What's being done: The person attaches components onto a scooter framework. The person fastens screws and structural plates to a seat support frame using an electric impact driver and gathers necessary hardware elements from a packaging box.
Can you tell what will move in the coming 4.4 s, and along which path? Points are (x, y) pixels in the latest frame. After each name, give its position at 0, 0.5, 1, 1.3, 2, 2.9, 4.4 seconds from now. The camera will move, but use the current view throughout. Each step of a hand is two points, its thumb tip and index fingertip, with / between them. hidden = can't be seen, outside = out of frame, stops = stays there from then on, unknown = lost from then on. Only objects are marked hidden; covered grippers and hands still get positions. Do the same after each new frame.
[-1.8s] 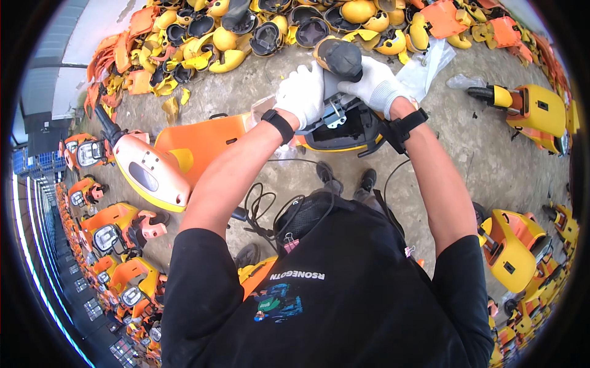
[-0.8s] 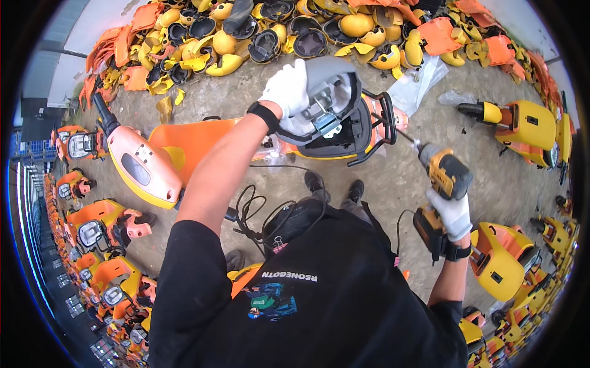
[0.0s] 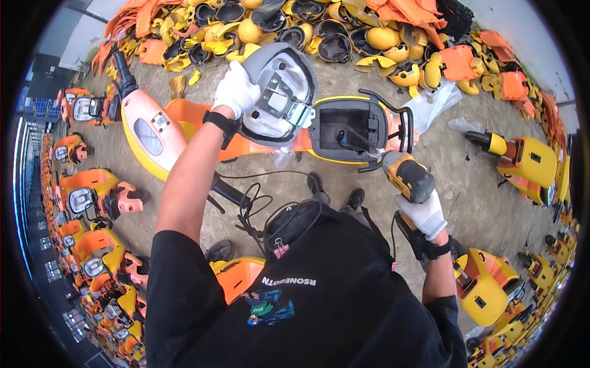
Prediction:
yellow and black impact driver: (408, 178) (372, 143) (361, 110) (359, 103) (349, 105) (347, 103) (327, 79)
gray scooter seat with metal hinge: (277, 94) (278, 102) (270, 100) (270, 99) (268, 100) (266, 91) (264, 90)
left hand: (254, 84)/(238, 71) (262, 98)/(243, 89) (261, 105)/(242, 98) (262, 110)/(243, 104) (267, 113)/(245, 109) (266, 107)/(243, 102) (274, 102)/(244, 101)
right hand: (398, 197)/(403, 182) (370, 162)/(372, 152) (371, 129)/(369, 119) (372, 119)/(369, 111) (366, 115)/(359, 106) (363, 96)/(346, 93) (341, 108)/(345, 106)

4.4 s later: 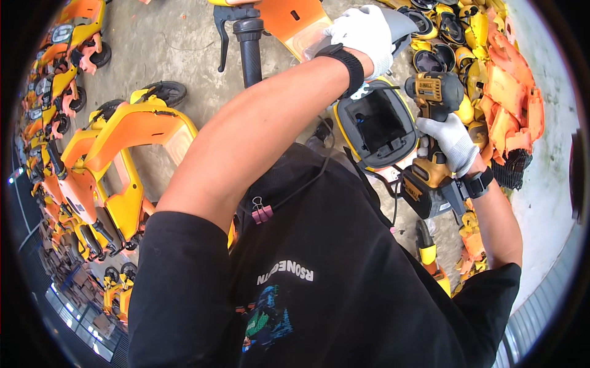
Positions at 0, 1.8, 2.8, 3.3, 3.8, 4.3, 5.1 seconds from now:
yellow and black impact driver: (436, 96) (421, 90) (412, 98) (409, 100) (406, 104) (404, 105) (405, 114)
gray scooter seat with metal hinge: (389, 32) (393, 33) (388, 42) (388, 41) (385, 42) (384, 41) (377, 44)
left hand: (382, 49)/(362, 15) (381, 49)/(366, 19) (374, 55)/(362, 28) (372, 57)/(362, 29) (377, 67)/(359, 33) (377, 67)/(359, 33) (375, 68)/(355, 31)
right hand: (417, 123)/(418, 124) (420, 122)/(419, 113) (413, 126)/(412, 115) (410, 128)/(409, 121) (409, 131)/(408, 117) (409, 130)/(406, 116) (407, 137)/(407, 122)

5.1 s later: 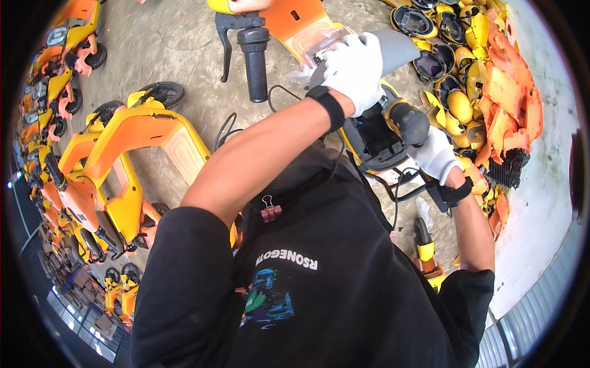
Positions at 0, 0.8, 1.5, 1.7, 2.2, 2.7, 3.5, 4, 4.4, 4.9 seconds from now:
yellow and black impact driver: (407, 122) (358, 148) (374, 142) (376, 143) (382, 136) (412, 119) (409, 119) (412, 120) (414, 120) (402, 121)
gray scooter seat with metal hinge: (383, 53) (386, 64) (389, 63) (392, 62) (396, 63) (399, 57) (389, 53) (381, 54) (379, 55) (377, 57)
left hand: (380, 78)/(361, 39) (348, 83)/(354, 49) (361, 86)/(358, 46) (363, 84)/(362, 46) (364, 85)/(365, 49) (379, 73)/(377, 40) (367, 74)/(364, 45) (362, 73)/(356, 45) (362, 73)/(354, 43) (360, 80)/(355, 40)
right hand: (409, 146)/(409, 130) (370, 167)/(380, 155) (382, 164)/(393, 150) (383, 164)/(394, 150) (391, 158)/(398, 145) (415, 143)/(414, 127) (414, 142)/(414, 128) (415, 144)/(416, 134) (415, 144)/(414, 133) (409, 141)/(411, 129)

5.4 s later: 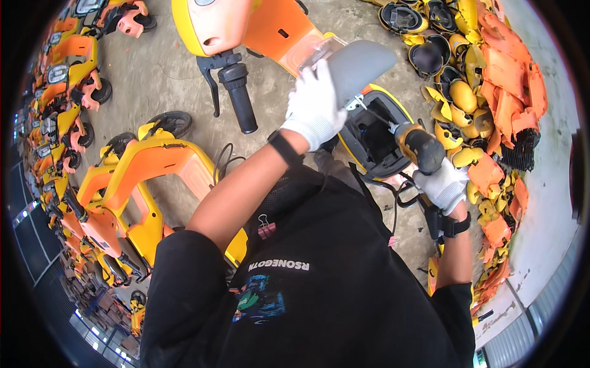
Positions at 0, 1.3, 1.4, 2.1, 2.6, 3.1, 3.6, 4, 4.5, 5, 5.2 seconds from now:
yellow and black impact driver: (420, 148) (404, 161) (404, 167) (368, 218) (355, 221) (347, 221) (352, 237) (367, 234) (388, 260) (422, 257) (421, 254)
gray scooter seat with metal hinge: (352, 72) (344, 83) (346, 83) (338, 85) stops
left hand: (339, 103)/(321, 62) (326, 134)/(297, 112) (318, 146)/(300, 134) (303, 105)/(303, 103) (320, 71)/(324, 68) (313, 73)/(315, 70) (303, 79)/(303, 76) (291, 94)/(290, 91) (342, 157)/(343, 160) (362, 129)/(366, 132) (360, 127)/(363, 130)
right hand: (418, 173)/(420, 161) (400, 180)/(404, 164) (397, 187)/(400, 170) (347, 227)/(358, 215) (345, 225)/(354, 216) (337, 224)/(351, 214) (342, 230)/(348, 222) (356, 232)/(358, 216) (364, 267)/(371, 253) (402, 268)/(408, 256) (402, 266)/(407, 253)

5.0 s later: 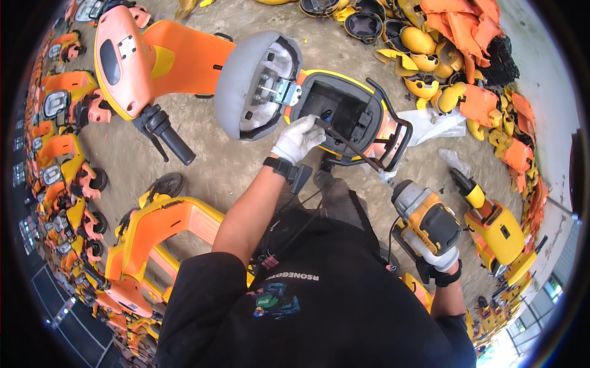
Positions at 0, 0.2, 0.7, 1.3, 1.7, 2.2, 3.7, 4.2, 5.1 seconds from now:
yellow and black impact driver: (427, 216) (426, 213) (404, 191) (360, 130) (353, 121) (336, 93) (327, 101) (321, 112) (339, 90)
gray scooter seat with metal hinge: (257, 86) (257, 86) (257, 86) (257, 86) (257, 86) (257, 86) (263, 85) (267, 84) (271, 81)
left hand: (309, 116)/(315, 117) (307, 115)/(313, 117) (305, 114)/(310, 118) (302, 107)/(304, 104) (301, 107)/(303, 104) (299, 140)/(300, 147) (277, 128)/(271, 119) (278, 129)/(275, 122) (284, 131)/(278, 122)
right hand: (409, 237)/(409, 221) (411, 235)/(409, 219) (396, 210)/(392, 187) (353, 157)/(354, 139) (348, 149)/(348, 131) (343, 122)/(344, 110) (339, 124)/(335, 110) (332, 124)/(331, 110) (352, 113)/(348, 100)

